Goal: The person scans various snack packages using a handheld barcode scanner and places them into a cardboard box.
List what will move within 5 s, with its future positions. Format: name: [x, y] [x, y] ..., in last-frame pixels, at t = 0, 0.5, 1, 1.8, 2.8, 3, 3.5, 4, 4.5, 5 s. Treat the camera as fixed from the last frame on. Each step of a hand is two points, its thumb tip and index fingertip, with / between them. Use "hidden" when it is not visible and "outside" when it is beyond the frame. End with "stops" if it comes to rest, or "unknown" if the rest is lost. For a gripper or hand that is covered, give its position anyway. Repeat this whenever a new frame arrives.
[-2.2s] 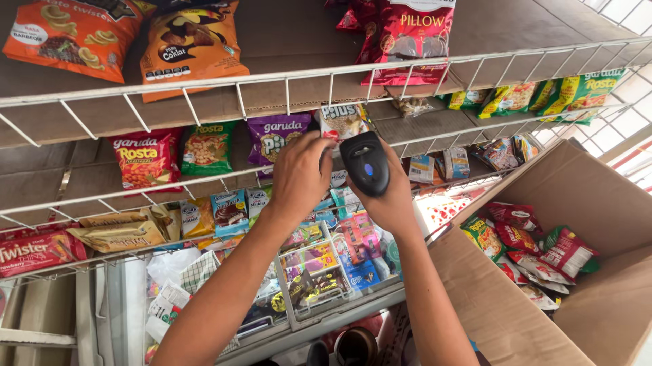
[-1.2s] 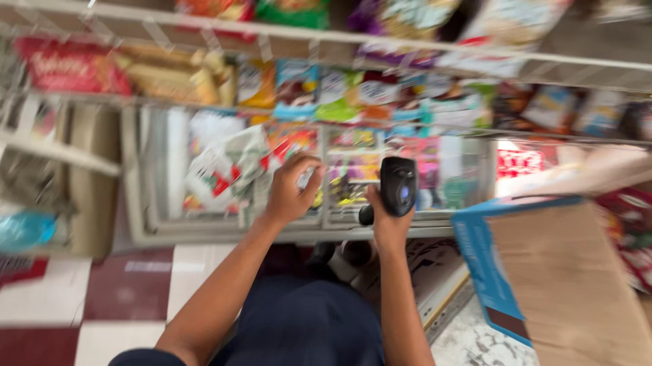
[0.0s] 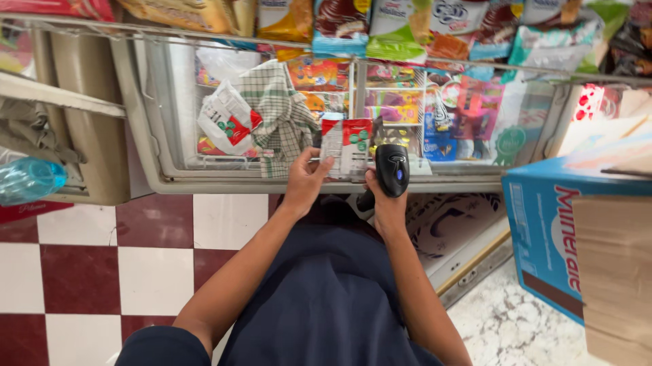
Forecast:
black handheld barcode scanner: [391, 170] [429, 183] [444, 190] [413, 189] [445, 183] [473, 177] [624, 160] outside outside outside
red and white Pilus snack packet: [345, 148] [393, 146] [401, 150] [373, 129] [405, 163] [445, 141] [569, 87] outside outside outside
left hand: [330, 159]/[330, 157] [390, 168]/[382, 151] [399, 180]/[389, 156] [379, 165]/[363, 136] [392, 173]/[391, 154] [416, 185]/[436, 164] [534, 145]/[558, 119] outside outside outside
right hand: [367, 174]/[374, 165] [398, 182]/[409, 177] [412, 186]/[426, 174] [389, 196]/[389, 195] [402, 185]/[431, 163] [423, 176]/[459, 150] [541, 146]/[583, 132] outside outside outside

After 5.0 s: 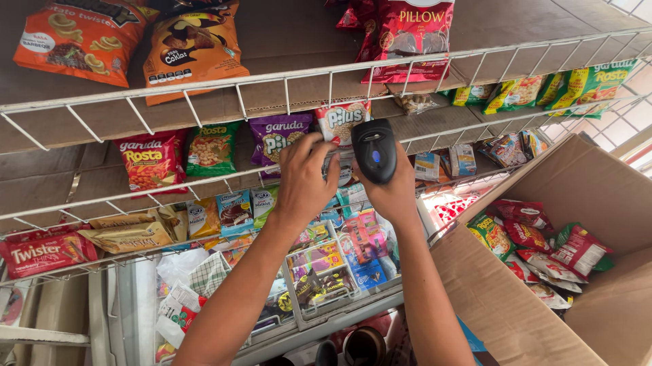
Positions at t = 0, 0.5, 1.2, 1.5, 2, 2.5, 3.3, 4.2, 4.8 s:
black handheld barcode scanner: [374, 150] [372, 156] [317, 255] [264, 303] [243, 302] [253, 293] [243, 296] [236, 303] [220, 337]
red and white Pilus snack packet: [343, 123] [345, 126] [342, 144] stops
red and white Pilus snack packet: [180, 313] [180, 313] [180, 313] [180, 313] [226, 296] [204, 319] [208, 328] [198, 325] [165, 322]
left hand: [337, 157]/[333, 146] [339, 166]/[336, 148] [278, 274]/[274, 270] [208, 332]/[201, 330] [223, 298]/[217, 305] [205, 338]/[199, 322] [204, 336]/[201, 317] [192, 332]/[184, 315] [183, 337]/[159, 315]
right hand: [353, 165]/[370, 145] [352, 168]/[367, 148] [294, 264]/[300, 259] [253, 320]/[252, 314] [233, 318]/[236, 313] [243, 297]/[243, 298] [226, 324]/[232, 300] [220, 326]/[224, 311] [210, 358]/[220, 346]

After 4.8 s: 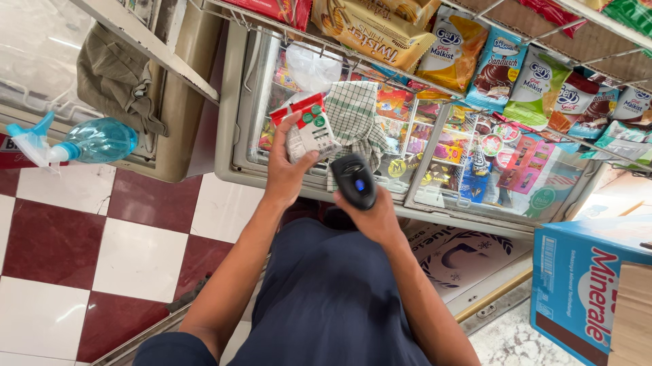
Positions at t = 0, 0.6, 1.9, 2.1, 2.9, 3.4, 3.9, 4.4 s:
black handheld barcode scanner: [354, 181] [349, 191] [384, 185] [400, 180] outside outside outside outside
red and white Pilus snack packet: [307, 128] [309, 131] [350, 149] [383, 153] outside outside outside outside
left hand: [319, 156]/[302, 115] [318, 158]/[303, 119] [341, 172]/[348, 143] [372, 188]/[366, 149] outside outside outside outside
right hand: [338, 195]/[347, 188] [331, 207]/[341, 201] [355, 188]/[365, 183] [369, 184]/[380, 175] [640, 213]/outside outside outside outside

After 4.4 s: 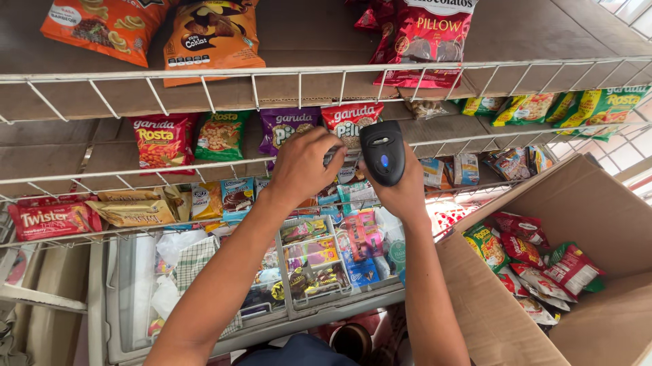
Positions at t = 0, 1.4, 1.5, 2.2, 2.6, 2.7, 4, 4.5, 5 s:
black handheld barcode scanner: [382, 153] [547, 297] [538, 298] [534, 297] [526, 306] [526, 307] [543, 254] [592, 263] [632, 275]
red and white Pilus snack packet: [350, 125] [310, 165] stops
red and white Pilus snack packet: hidden hidden hidden hidden hidden hidden hidden [533, 255] [515, 218]
open cardboard box of snacks: [550, 274] [575, 250] [574, 249] [557, 252] [566, 248] stops
left hand: [343, 153]/[339, 149] [496, 289]/[488, 266] [489, 293]/[471, 272] [479, 274]/[458, 270] [481, 280]/[488, 278] [484, 284]/[493, 280] [450, 304]/[452, 307] [510, 274]/[512, 269] [467, 241]/[466, 241]
right hand: [360, 163]/[377, 146] [556, 312]/[563, 282] [549, 314]/[552, 285] [551, 316]/[540, 286] [544, 318]/[530, 298] [543, 319]/[532, 302] [533, 268]/[543, 260] [562, 274]/[582, 272] [590, 284]/[591, 266]

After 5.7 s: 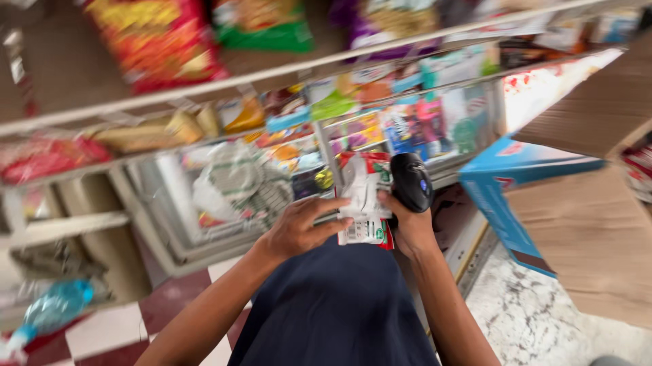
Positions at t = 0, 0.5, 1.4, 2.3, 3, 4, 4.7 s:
black handheld barcode scanner: [411, 183] [354, 183] [311, 186] [278, 236] [285, 228] [334, 177] [469, 186]
red and white Pilus snack packet: [369, 219] [317, 189] [266, 209] [220, 191] [223, 193] [281, 199] [393, 143]
red and white Pilus snack packet: [359, 183] [258, 168] [267, 167] stops
left hand: [337, 229]/[345, 223] [256, 206]/[254, 195] [272, 225]/[264, 206] [243, 218]/[218, 188] [247, 222]/[223, 189] [270, 213]/[261, 192] [370, 159]/[349, 128]
right hand: [379, 198]/[391, 182] [330, 199]/[339, 186] [289, 205]/[295, 194] [263, 258]/[275, 249] [268, 252]/[276, 244] [300, 201]/[310, 171] [412, 178]/[436, 161]

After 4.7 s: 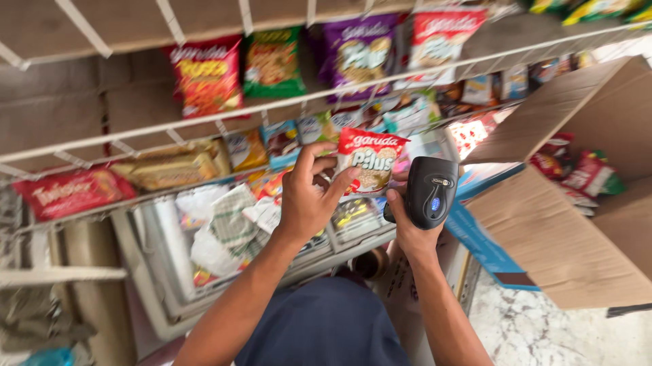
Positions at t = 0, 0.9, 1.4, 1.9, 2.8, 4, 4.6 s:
black handheld barcode scanner: [430, 191] [478, 79] [463, 70] [453, 87] [317, 233] [381, 209] [409, 222]
red and white Pilus snack packet: [369, 163] [446, 36] [437, 26] [435, 42] hidden hidden hidden
red and white Pilus snack packet: [265, 213] hidden hidden hidden [258, 220] [337, 226] [368, 221]
left hand: [355, 170]/[337, 151] [419, 69]/[433, 51] [419, 71]/[414, 62] [414, 79]/[411, 73] [282, 245]/[265, 229] [316, 217]/[318, 220] [347, 221]/[347, 225]
right hand: [387, 192]/[402, 177] [445, 86]/[467, 78] [433, 86]/[465, 57] [425, 103]/[458, 64] [307, 249]/[313, 247] [359, 218]/[366, 209] [387, 230]/[395, 222]

